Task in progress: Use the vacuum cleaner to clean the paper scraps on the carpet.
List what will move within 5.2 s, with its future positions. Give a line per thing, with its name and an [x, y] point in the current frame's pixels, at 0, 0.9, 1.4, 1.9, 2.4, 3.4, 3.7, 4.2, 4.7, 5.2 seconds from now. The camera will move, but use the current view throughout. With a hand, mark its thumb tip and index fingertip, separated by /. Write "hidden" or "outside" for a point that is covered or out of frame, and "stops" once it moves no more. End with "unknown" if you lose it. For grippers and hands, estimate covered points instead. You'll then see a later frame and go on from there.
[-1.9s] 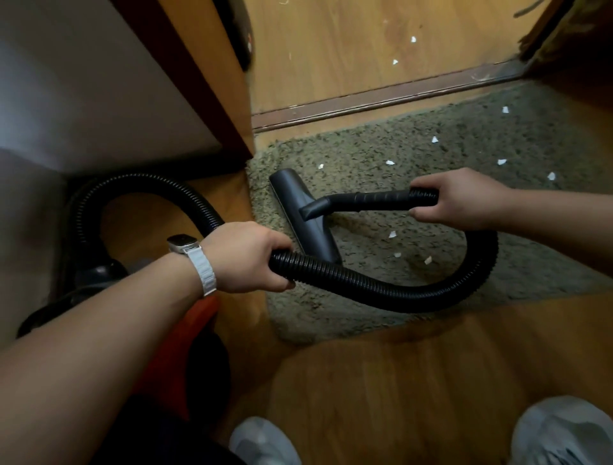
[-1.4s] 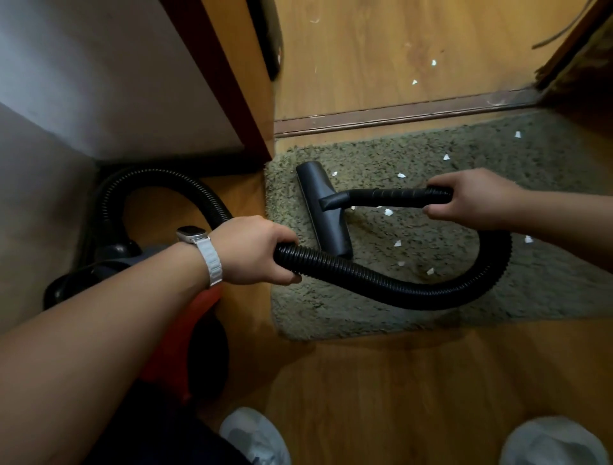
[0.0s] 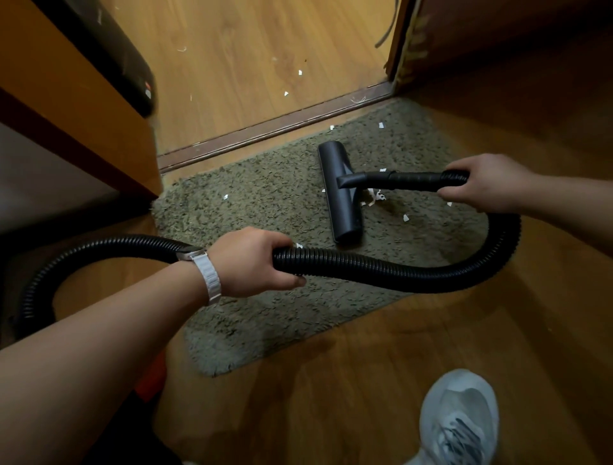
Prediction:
black vacuum cleaner hose with floor nozzle: [397, 180] [403, 138] [379, 137] [354, 158] [336, 182] [363, 182] [416, 179] [467, 186] [431, 202] [379, 210]
left hand: [305, 279]/[290, 262] [312, 233]/[292, 222] [312, 236]/[293, 224] [303, 245]/[284, 232] [288, 265]/[272, 249] [282, 256]/[261, 242] [319, 253]/[295, 239] [343, 257]/[320, 241] [341, 267]/[320, 246] [316, 274]/[299, 253]
right hand: [440, 193]/[442, 191] [439, 157]/[442, 154] [416, 154]/[418, 151] [396, 170]/[395, 163] [381, 183]/[382, 174] [408, 190]/[411, 182] [462, 192]/[465, 187] [511, 203]/[515, 197] [479, 220]/[477, 211] [424, 222]/[426, 216]

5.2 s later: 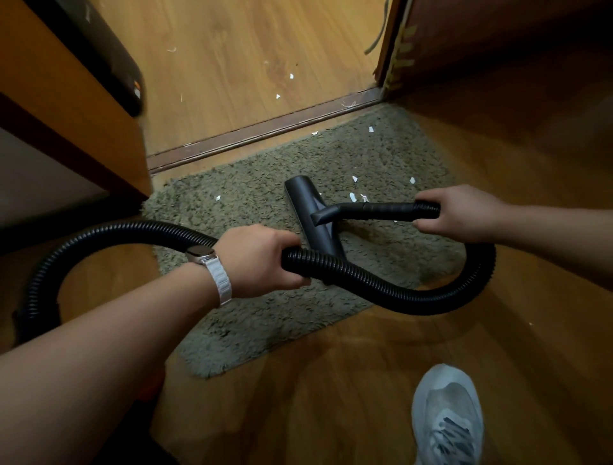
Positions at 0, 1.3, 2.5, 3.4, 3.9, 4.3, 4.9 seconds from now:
black vacuum cleaner hose with floor nozzle: [372, 211] [226, 204] [393, 192] [461, 210] [517, 220] [517, 223] [512, 221]
left hand: [311, 272]/[294, 252] [168, 316]/[149, 299] [304, 266]/[286, 248] [359, 260]/[333, 246] [390, 269]/[368, 253] [393, 277]/[368, 258] [393, 281]/[370, 263]
right hand: [413, 222]/[415, 217] [273, 206]/[283, 195] [430, 202]/[438, 197] [507, 234]/[509, 229] [557, 253]/[560, 245] [554, 255]/[558, 248] [551, 258]/[552, 249]

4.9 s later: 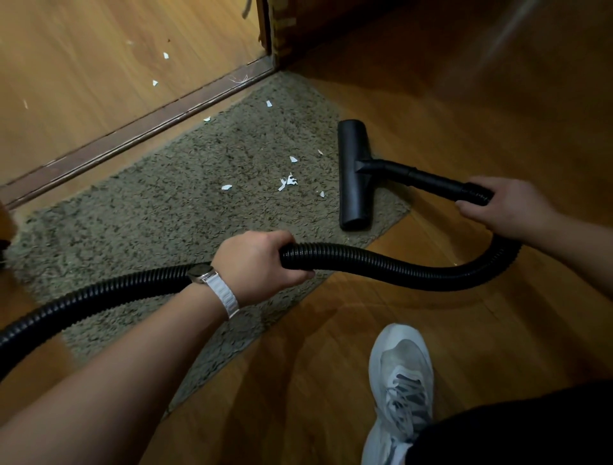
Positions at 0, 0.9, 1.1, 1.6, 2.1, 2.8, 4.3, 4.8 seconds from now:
black vacuum cleaner hose with floor nozzle: [415, 177] [389, 167] [390, 167] [326, 173] [324, 166] [328, 173] [274, 214] [345, 156]
left hand: [316, 269]/[289, 255] [299, 265]/[270, 251] [297, 262]/[271, 247] [274, 262]/[250, 246] [267, 267]/[242, 256] [285, 263]/[261, 247] [241, 327]/[219, 306] [276, 293]/[251, 279]
right hand: [457, 204]/[456, 195] [433, 192]/[436, 179] [432, 192]/[433, 181] [376, 188]/[374, 175] [375, 183]/[376, 171] [376, 185]/[373, 166] [330, 213]/[321, 191] [392, 174]/[395, 162]

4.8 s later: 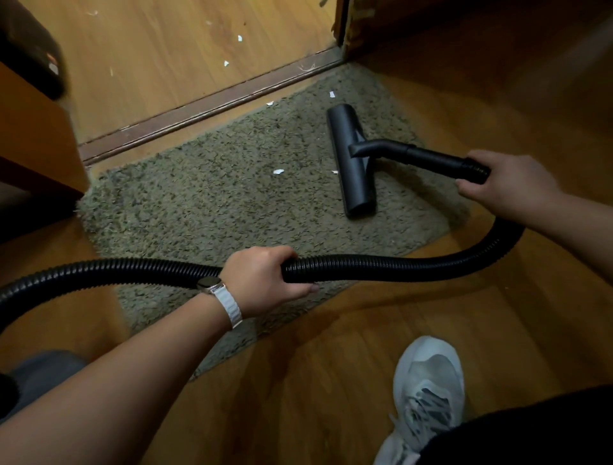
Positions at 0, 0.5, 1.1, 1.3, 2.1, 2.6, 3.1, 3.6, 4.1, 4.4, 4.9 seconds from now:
black vacuum cleaner hose with floor nozzle: [412, 154] [368, 154] [290, 184] [322, 177] [366, 171] [309, 165] [315, 173] [422, 164] [388, 166] [349, 157] [302, 167]
left hand: [320, 283]/[295, 265] [310, 286]/[284, 268] [272, 298]/[249, 281] [277, 294]/[253, 275] [304, 286]/[283, 264] [280, 280]/[263, 258] [283, 283]/[263, 264] [329, 278]/[309, 254] [322, 280]/[301, 258] [296, 282]/[279, 258] [267, 290]/[245, 273]
right hand: [458, 180]/[462, 169] [413, 174]/[416, 164] [342, 192]/[340, 178] [371, 187]/[374, 170] [415, 190]/[416, 171] [357, 176]/[357, 156] [370, 187]/[366, 167] [469, 193]/[473, 181] [436, 189]/[437, 175] [401, 179]/[402, 167] [354, 180]/[355, 163]

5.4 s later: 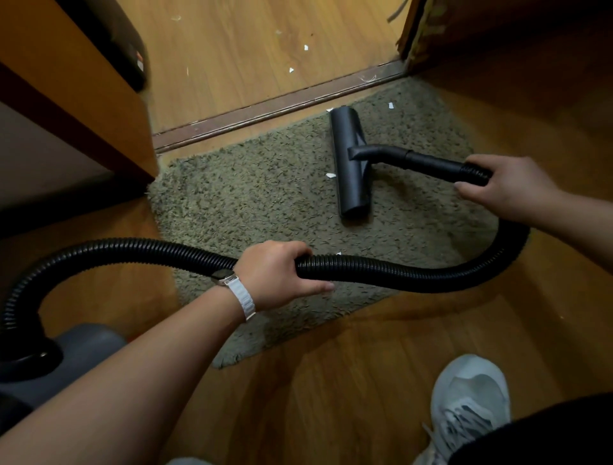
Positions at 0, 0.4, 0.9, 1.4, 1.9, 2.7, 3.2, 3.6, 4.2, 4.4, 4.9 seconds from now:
black vacuum cleaner hose with floor nozzle: [412, 160] [382, 172] [397, 169] [409, 169] [380, 172] [397, 167] [388, 165] [409, 147] [383, 194] [394, 196] [410, 236]
left hand: [337, 282]/[310, 261] [338, 288]/[311, 267] [336, 283]/[308, 266] [345, 282]/[316, 262] [336, 288]/[309, 269] [338, 287]/[314, 266] [335, 284]/[309, 266] [338, 284]/[308, 267] [336, 292]/[312, 271] [342, 294]/[318, 271] [361, 331]/[337, 304]
right hand: [456, 185]/[459, 172] [428, 191]/[432, 175] [443, 192]/[447, 181] [455, 191]/[457, 181] [426, 192]/[431, 175] [437, 192]/[444, 185] [432, 187]/[434, 173] [451, 173]/[456, 159] [433, 209]/[430, 182] [448, 214]/[442, 186] [467, 254]/[454, 229]

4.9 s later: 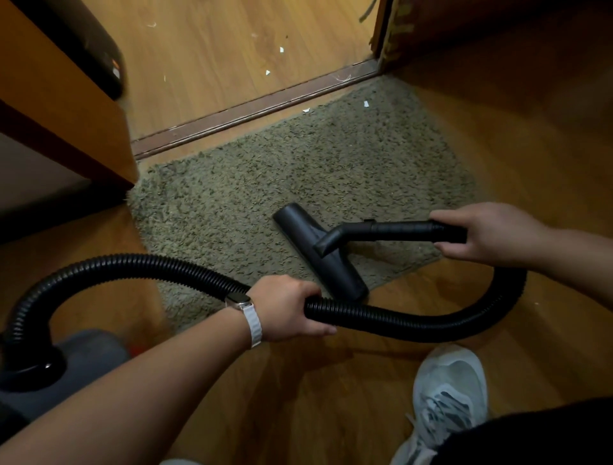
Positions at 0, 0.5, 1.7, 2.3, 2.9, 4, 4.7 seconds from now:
black vacuum cleaner hose with floor nozzle: [381, 231] [387, 216] [377, 110] [335, 111] [414, 108] [378, 172] [341, 199]
left hand: [336, 326]/[314, 300] [335, 328]/[313, 303] [311, 213]/[285, 209] [305, 211]/[277, 208] [342, 210]/[312, 206] [352, 253]/[328, 235] [308, 277]/[291, 255]
right hand: [437, 246]/[424, 222] [443, 231]/[434, 203] [413, 133]/[418, 127] [371, 128]/[375, 121] [446, 129]/[451, 126] [425, 186]/[421, 179] [387, 215]/[382, 192]

